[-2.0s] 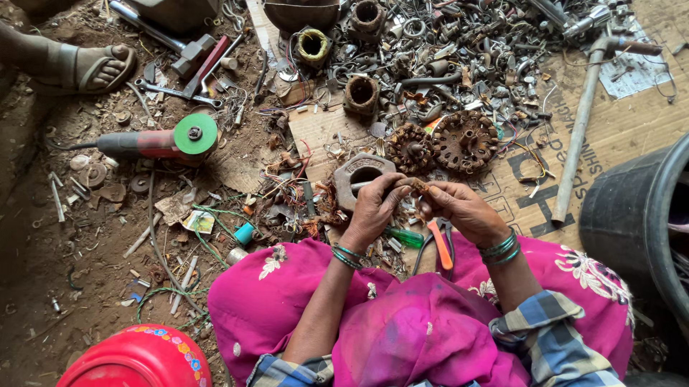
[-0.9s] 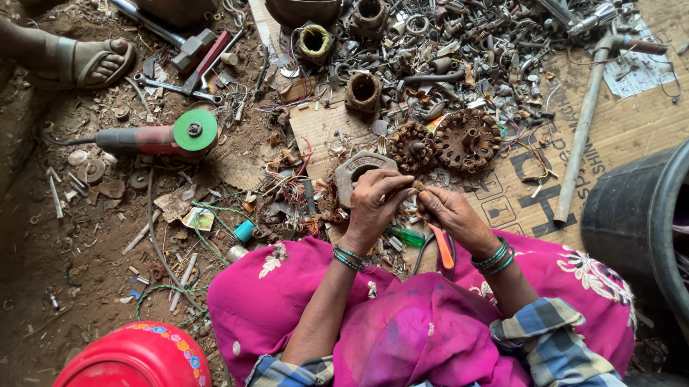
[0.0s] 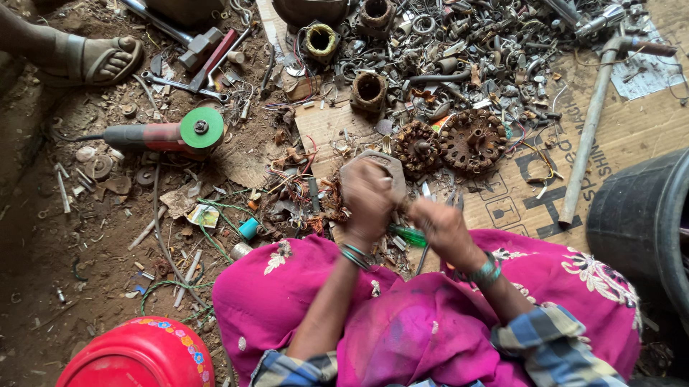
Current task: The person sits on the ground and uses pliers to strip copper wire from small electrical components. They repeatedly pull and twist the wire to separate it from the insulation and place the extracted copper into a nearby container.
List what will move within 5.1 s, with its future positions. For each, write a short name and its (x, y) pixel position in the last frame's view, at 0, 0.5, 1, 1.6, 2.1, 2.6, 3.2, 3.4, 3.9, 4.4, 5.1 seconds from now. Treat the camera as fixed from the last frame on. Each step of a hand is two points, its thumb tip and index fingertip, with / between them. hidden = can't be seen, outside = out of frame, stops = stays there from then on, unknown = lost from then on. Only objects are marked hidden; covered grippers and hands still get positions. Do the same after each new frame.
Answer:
copper wire bundle with brown wrapping: (403, 204) (421, 172) (415, 179) (385, 187) (388, 186) (410, 180) (408, 176) (409, 176) (399, 176) (396, 182) (403, 186)
left hand: (383, 170)/(379, 170) (412, 184)/(408, 161) (417, 194)/(413, 153) (384, 168)/(396, 183) (378, 167)/(389, 178) (398, 180)/(412, 180) (410, 186)/(416, 187) (410, 189)/(416, 187) (407, 183)/(410, 184) (407, 180)/(405, 183) (402, 178)/(407, 191)
right hand: (409, 210)/(412, 216) (448, 176)/(440, 194) (442, 181)/(444, 196) (405, 209)/(414, 227) (427, 190)/(408, 181) (442, 178)/(431, 177) (426, 193)/(425, 181) (434, 185)/(430, 178) (419, 198)/(421, 178) (419, 194)/(423, 185) (430, 185)/(420, 191)

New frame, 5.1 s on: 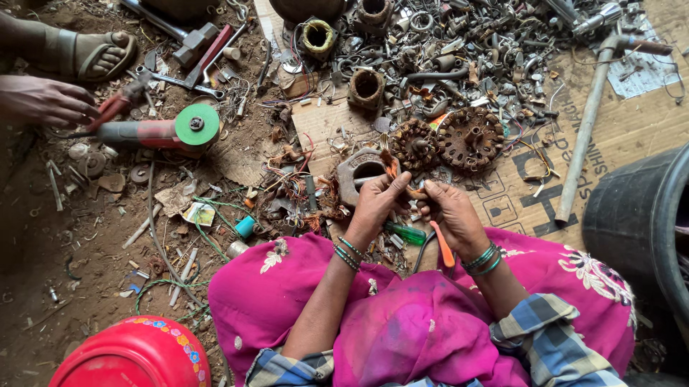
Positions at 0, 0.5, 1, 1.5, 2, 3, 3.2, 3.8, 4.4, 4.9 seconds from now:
copper wire bundle with brown wrapping: (404, 184) (416, 174) (417, 179) (414, 182) (411, 186) (416, 168) (417, 169) (426, 167) (424, 167) (432, 170)
left hand: (403, 176)/(408, 189) (410, 180)/(398, 177) (420, 196)/(421, 181) (423, 199)/(417, 190) (424, 205)/(414, 194) (412, 185)/(412, 182) (409, 185)/(414, 182) (419, 196)/(423, 197) (412, 198)/(417, 202) (417, 202)/(417, 207)
right hand: (431, 184)/(421, 189) (446, 175)/(433, 178) (439, 181)/(432, 185) (440, 179)/(430, 185) (431, 187)/(428, 187) (421, 196)/(417, 188) (424, 196)/(419, 189) (430, 188)/(429, 184) (429, 188)/(425, 184) (425, 197)/(422, 196)

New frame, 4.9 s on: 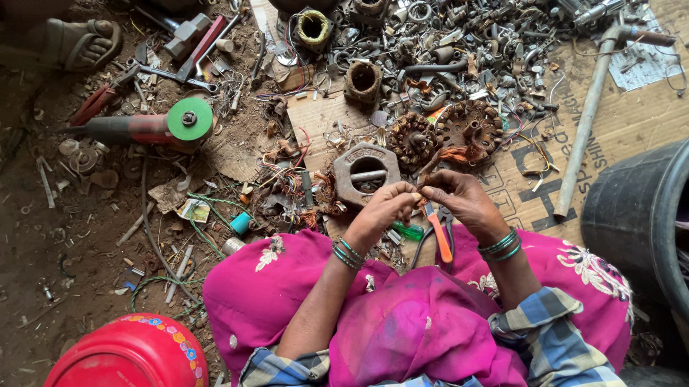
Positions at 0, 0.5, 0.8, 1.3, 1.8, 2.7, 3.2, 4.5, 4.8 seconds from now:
copper wire bundle with brown wrapping: (433, 162) (431, 164) (432, 167) (425, 184) (433, 170) (412, 162) (416, 177) (414, 182) (414, 191)
left hand: (417, 195)/(417, 200) (416, 191)/(416, 201) (412, 191)/(407, 176) (397, 188)/(398, 180) (408, 172)/(399, 151) (389, 171)/(387, 167) (414, 184)/(403, 173) (403, 177)/(408, 172) (411, 193)/(409, 183)
right hand: (426, 190)/(422, 189) (424, 192)/(428, 189) (424, 187)/(424, 179) (419, 207)/(418, 189) (415, 195)/(414, 198) (420, 198)/(421, 188) (425, 176)/(421, 193) (430, 190)/(426, 202) (425, 194)/(425, 204)

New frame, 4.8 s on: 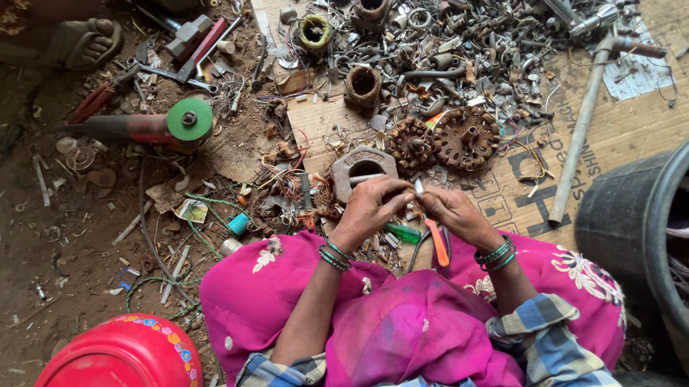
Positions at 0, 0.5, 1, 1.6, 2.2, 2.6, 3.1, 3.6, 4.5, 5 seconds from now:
copper wire bundle with brown wrapping: (413, 195) (410, 199) (411, 211) (416, 201) (417, 198) (414, 204) (415, 193) (409, 202) (408, 219) (408, 216)
left hand: (410, 196)/(409, 186) (407, 189)/(405, 191) (409, 197)/(417, 209) (402, 202)/(404, 201) (410, 193)/(405, 195) (404, 193)/(398, 192) (408, 189)/(409, 183) (404, 198)/(405, 189) (401, 214)/(408, 205) (401, 210)/(404, 202)
right hand: (424, 197)/(424, 207) (417, 208)/(420, 200) (419, 217)/(421, 206) (423, 208)/(425, 197) (422, 206)/(427, 198) (424, 207)/(426, 201) (420, 202)/(424, 193) (417, 210)/(419, 225) (412, 247)/(418, 231) (410, 235)/(416, 225)

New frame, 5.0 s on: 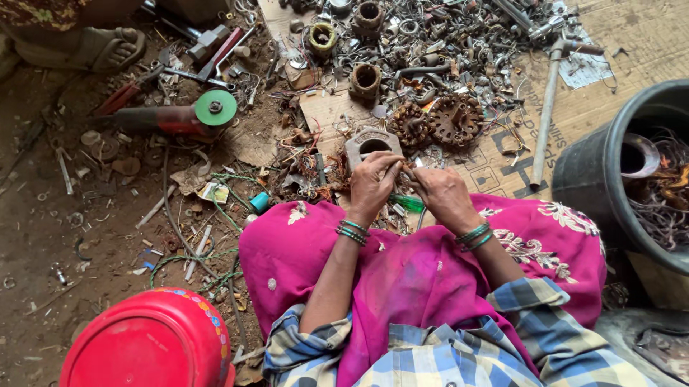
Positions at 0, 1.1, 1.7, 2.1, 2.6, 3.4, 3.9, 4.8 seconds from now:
copper wire bundle with brown wrapping: (406, 169) (397, 154) (400, 150) (375, 152) (387, 145) (405, 158) (419, 166) (421, 151)
left hand: (400, 163)/(402, 158) (390, 156)/(392, 138) (395, 148)/(392, 144) (365, 144)/(363, 144) (374, 140)/(376, 139) (401, 159)/(398, 145) (401, 152)/(410, 167) (414, 166)/(411, 148)
right hand: (408, 184)/(412, 176) (392, 172)/(387, 176) (396, 169)/(399, 168) (371, 169)/(381, 171) (391, 182)/(391, 167) (416, 170)/(412, 156) (425, 161)/(422, 161) (430, 156)/(435, 147)

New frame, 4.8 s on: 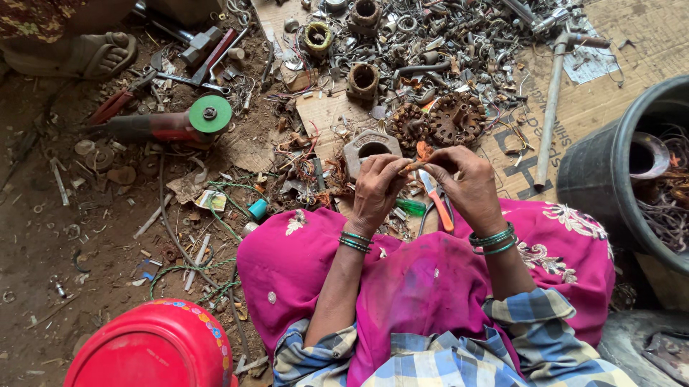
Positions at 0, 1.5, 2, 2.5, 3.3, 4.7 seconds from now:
copper wire bundle with brown wrapping: (418, 162) (366, 169) (390, 160) (401, 163) (415, 209) (410, 177)
left hand: (411, 178)/(407, 159) (371, 158)/(377, 162) (372, 154)/(354, 146) (378, 160)/(392, 174) (389, 182)/(398, 202) (402, 170)/(416, 175)
right hand: (428, 167)/(432, 158) (377, 175)/(389, 179) (393, 181)/(392, 167) (407, 173)/(396, 188) (432, 177)/(415, 203) (398, 201)/(406, 196)

